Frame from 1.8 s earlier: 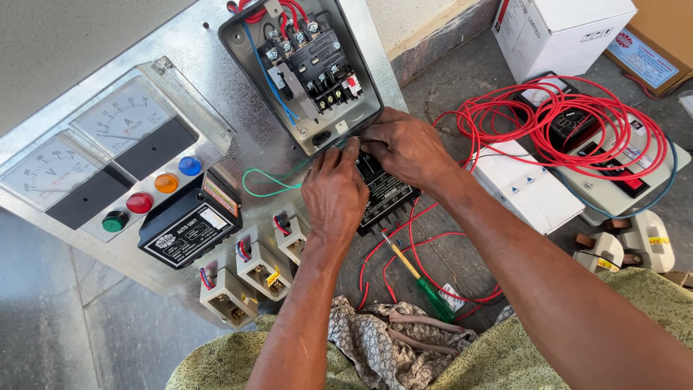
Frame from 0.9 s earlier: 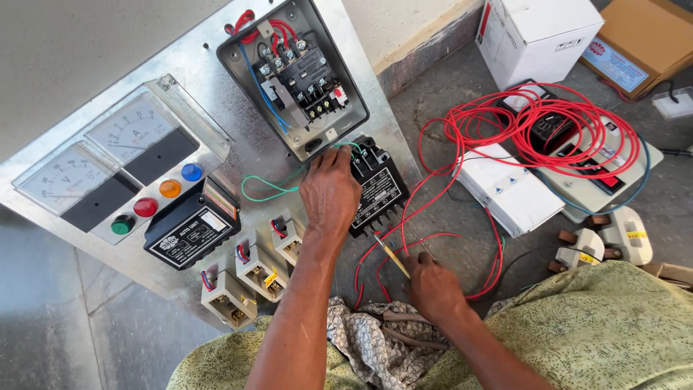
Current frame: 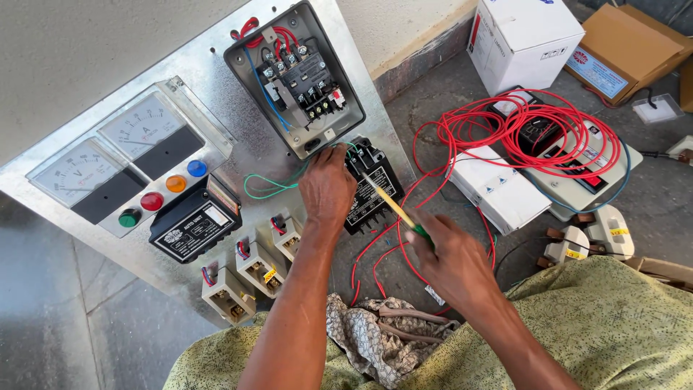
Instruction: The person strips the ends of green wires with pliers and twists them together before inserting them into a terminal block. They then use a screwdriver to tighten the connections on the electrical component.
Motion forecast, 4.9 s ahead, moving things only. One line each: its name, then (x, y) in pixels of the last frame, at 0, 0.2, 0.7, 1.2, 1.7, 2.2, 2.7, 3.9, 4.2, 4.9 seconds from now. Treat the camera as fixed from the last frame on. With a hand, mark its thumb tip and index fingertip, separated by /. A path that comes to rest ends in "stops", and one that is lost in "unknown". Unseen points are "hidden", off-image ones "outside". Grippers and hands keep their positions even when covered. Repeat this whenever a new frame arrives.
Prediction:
screwdriver with green handle and yellow shaft: (414, 225) (408, 213) (401, 206) (400, 204) (397, 198) (394, 202) (395, 196) (393, 200) (390, 196) (397, 196)
right hand: (413, 234)/(416, 209) (408, 221)/(407, 198) (408, 220)/(403, 196) (407, 220)/(404, 196) (407, 216)/(402, 193) (398, 215)/(408, 197) (397, 206)/(412, 195) (395, 207)/(413, 192) (394, 201)/(415, 197) (399, 206)/(415, 196)

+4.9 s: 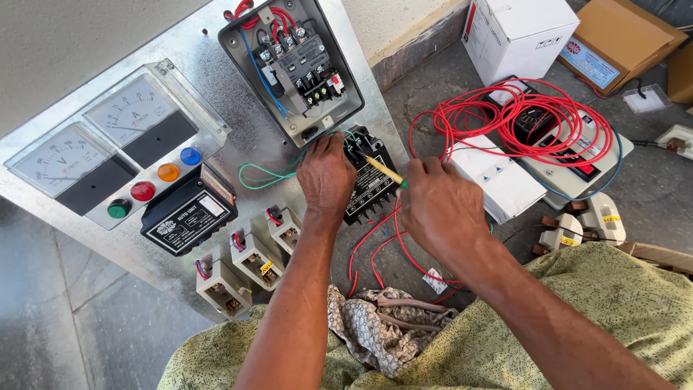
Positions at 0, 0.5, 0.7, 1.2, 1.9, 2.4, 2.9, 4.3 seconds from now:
screwdriver with green handle and yellow shaft: (402, 182) (400, 179) (395, 179) (397, 175) (400, 182) (400, 175) (402, 181) (393, 171)
left hand: (336, 151)/(339, 133) (341, 156)/(340, 133) (350, 159)/(340, 132) (360, 159)/(341, 132) stops

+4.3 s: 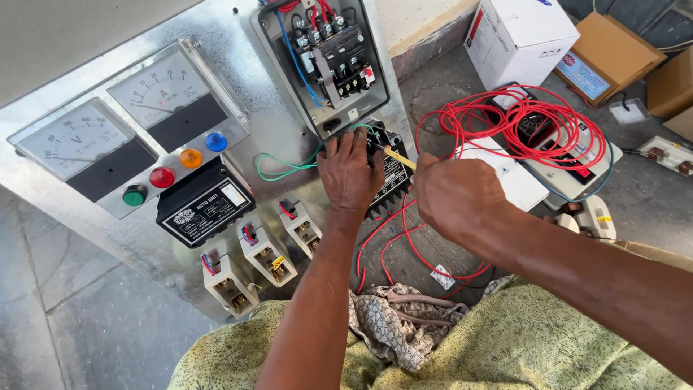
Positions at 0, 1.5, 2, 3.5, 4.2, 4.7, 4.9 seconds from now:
screwdriver with green handle and yellow shaft: (415, 167) (417, 158) (418, 157) (420, 262) stops
looped green wire: (297, 167) (297, 169) (295, 168) (345, 157) (373, 171) (373, 154) (344, 178)
left hand: (381, 153)/(361, 128) (384, 152)/(361, 129) (382, 153)/(360, 129) (336, 180)/(333, 175) (365, 212)/(363, 207) (335, 210)/(334, 204) (316, 194)/(317, 176)
right hand: (427, 182)/(441, 178) (439, 177)/(438, 151) (424, 172)/(437, 165) (439, 238)/(438, 231) (379, 209)/(369, 182) (358, 209)/(352, 191) (357, 193)/(354, 182)

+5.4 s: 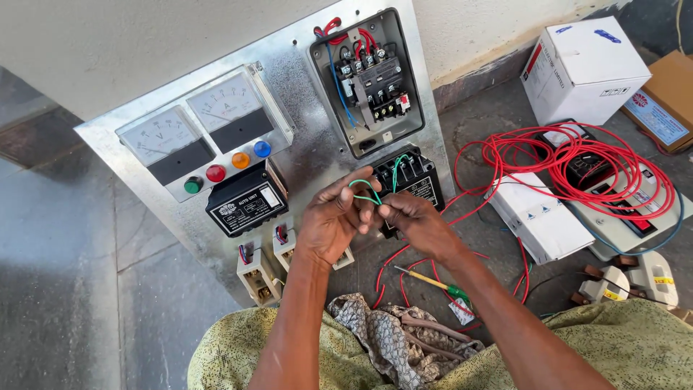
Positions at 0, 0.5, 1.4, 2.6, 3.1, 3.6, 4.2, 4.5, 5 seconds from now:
screwdriver with green handle and yellow shaft: (445, 287) (445, 287) (445, 287) (445, 287) (445, 287) (445, 287) (449, 293) (462, 278) (415, 218)
looped green wire: (375, 197) (375, 199) (381, 200) (379, 182) (380, 179) (399, 206) stops
left hand: (348, 188)/(367, 170) (352, 182)/(365, 181) (364, 181)/(368, 188) (371, 164)/(373, 166) (371, 160)/(374, 167) (370, 157)/(374, 159) (371, 158)/(375, 154) (365, 161)/(370, 158) (371, 160)/(376, 160)
right hand: (380, 209)/(376, 214) (383, 208)/(377, 218) (386, 209)/(381, 216) (387, 192)/(385, 186) (389, 185)/(389, 180) (414, 218)/(411, 206) (449, 303)/(451, 283) (462, 286)/(461, 271) (412, 227)/(413, 204)

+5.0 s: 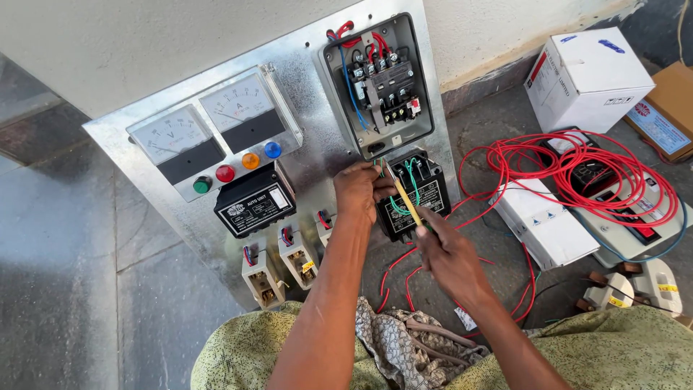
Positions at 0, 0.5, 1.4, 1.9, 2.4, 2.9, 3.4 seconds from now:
screwdriver with green handle and yellow shaft: (419, 223) (415, 220) (412, 213) (412, 205) (410, 200) (407, 197) (401, 188)
looped green wire: (403, 211) (400, 211) (397, 211) (397, 206) (397, 206) (395, 201) (385, 197)
left hand: (376, 165)/(382, 165) (377, 164)/(378, 164) (376, 162)/(379, 164) (372, 160)/(372, 163) (372, 162)/(373, 162) (368, 164)/(370, 156) (368, 169)/(371, 167)
right hand: (418, 232)/(419, 209) (414, 226)/(415, 206) (410, 216)/(414, 197) (410, 210)/(412, 192) (410, 209)/(410, 187) (405, 208)/(406, 183) (403, 199)/(400, 173)

